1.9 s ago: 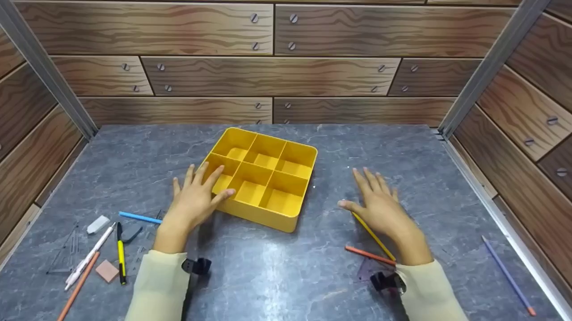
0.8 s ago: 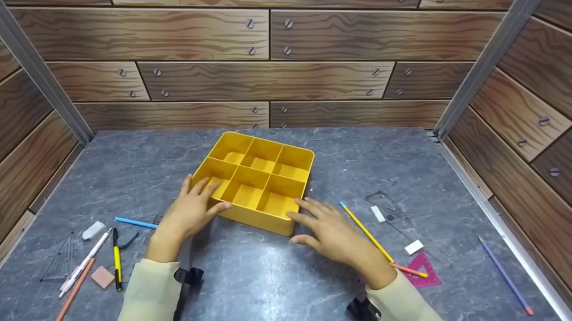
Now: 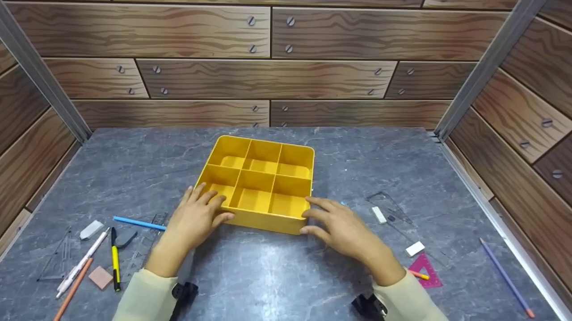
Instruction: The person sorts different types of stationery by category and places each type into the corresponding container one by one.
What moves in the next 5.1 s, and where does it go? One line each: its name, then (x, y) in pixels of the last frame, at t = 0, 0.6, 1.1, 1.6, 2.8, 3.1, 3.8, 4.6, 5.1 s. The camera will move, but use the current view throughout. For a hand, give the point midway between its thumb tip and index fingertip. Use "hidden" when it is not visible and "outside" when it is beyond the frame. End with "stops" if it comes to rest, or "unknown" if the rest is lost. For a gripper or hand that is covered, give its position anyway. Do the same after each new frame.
yellow six-compartment organizer: (257, 183) (266, 188) (275, 191) (276, 191) (281, 209) stops
left hand: (239, 210) (250, 221) (246, 198) (230, 194) (233, 213) (233, 214) (217, 211) (177, 224) (158, 227)
right hand: (309, 226) (325, 223) (335, 204) (339, 198) (344, 215) (342, 206) stops

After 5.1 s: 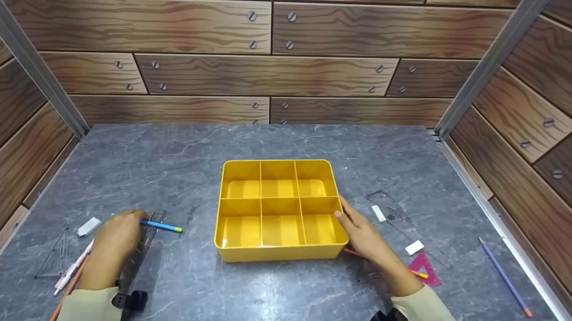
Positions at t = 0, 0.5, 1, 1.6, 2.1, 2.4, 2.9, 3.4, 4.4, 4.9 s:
blue pencil with green tip: (152, 224) (161, 228) (155, 230) (159, 211) (174, 196) (183, 191) (200, 171) (218, 177) (237, 203) (238, 206)
left hand: (157, 224) (172, 233) (157, 231) (160, 217) (178, 205) (188, 201) (208, 185) (230, 189) (249, 211) (250, 214)

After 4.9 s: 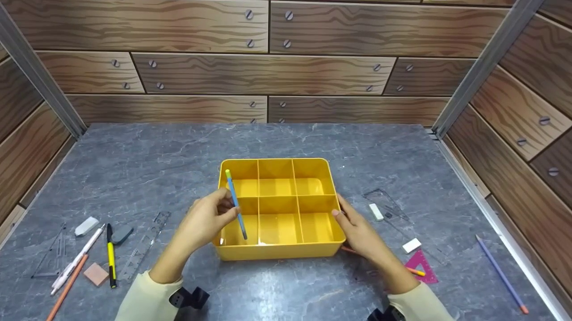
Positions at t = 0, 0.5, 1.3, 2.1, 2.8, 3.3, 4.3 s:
blue pencil with green tip: (236, 204) (236, 211) (252, 212) stops
dark gray eraser: (122, 235) (122, 235) (122, 235) (122, 235) (122, 235) (122, 235) (134, 225)
left hand: (248, 212) (248, 218) (241, 208) (195, 204) (158, 226) (148, 234) (152, 228)

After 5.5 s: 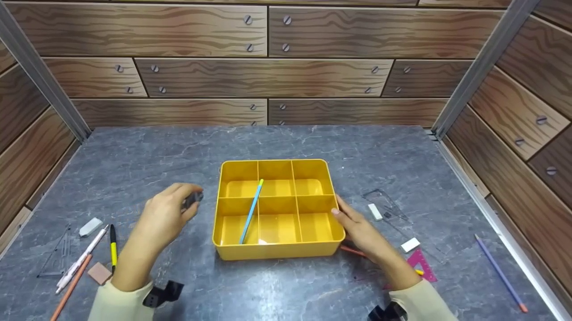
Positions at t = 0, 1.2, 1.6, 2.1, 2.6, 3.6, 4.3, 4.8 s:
dark gray eraser: (192, 199) (268, 205) (278, 215) (284, 224) (286, 231) hidden hidden hidden
left hand: (212, 200) (283, 206) (290, 217) (293, 229) (294, 236) (275, 220) (232, 216) (202, 216)

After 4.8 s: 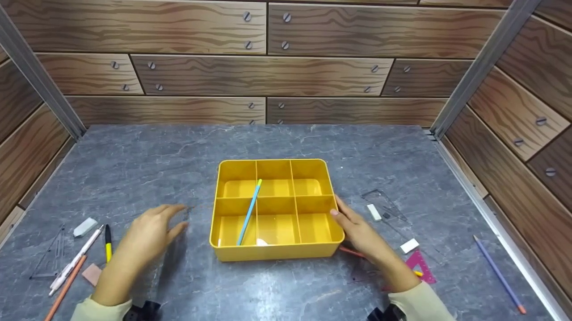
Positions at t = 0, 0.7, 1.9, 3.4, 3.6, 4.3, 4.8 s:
clear plastic straight ruler: (146, 245) (146, 245) (152, 233) (160, 225) (160, 224) (178, 198) (196, 191)
left hand: (199, 217) (174, 224) (163, 242) (170, 225) (172, 222) (184, 197) (199, 186)

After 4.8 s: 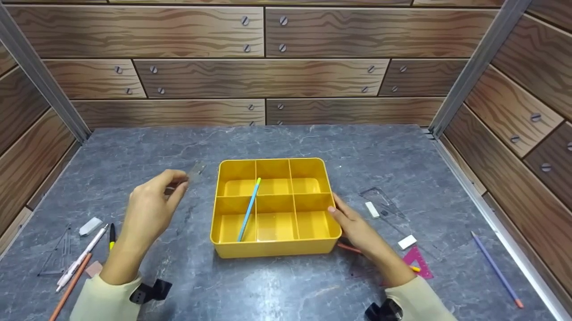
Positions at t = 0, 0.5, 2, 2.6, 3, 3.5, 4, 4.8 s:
clear plastic straight ruler: (190, 178) (207, 165) (309, 181) (322, 198) (321, 205) (320, 216) (318, 213) (313, 210)
left hand: (199, 184) (220, 172) (320, 181) (332, 200) (331, 206) (332, 213) (325, 205) (295, 205)

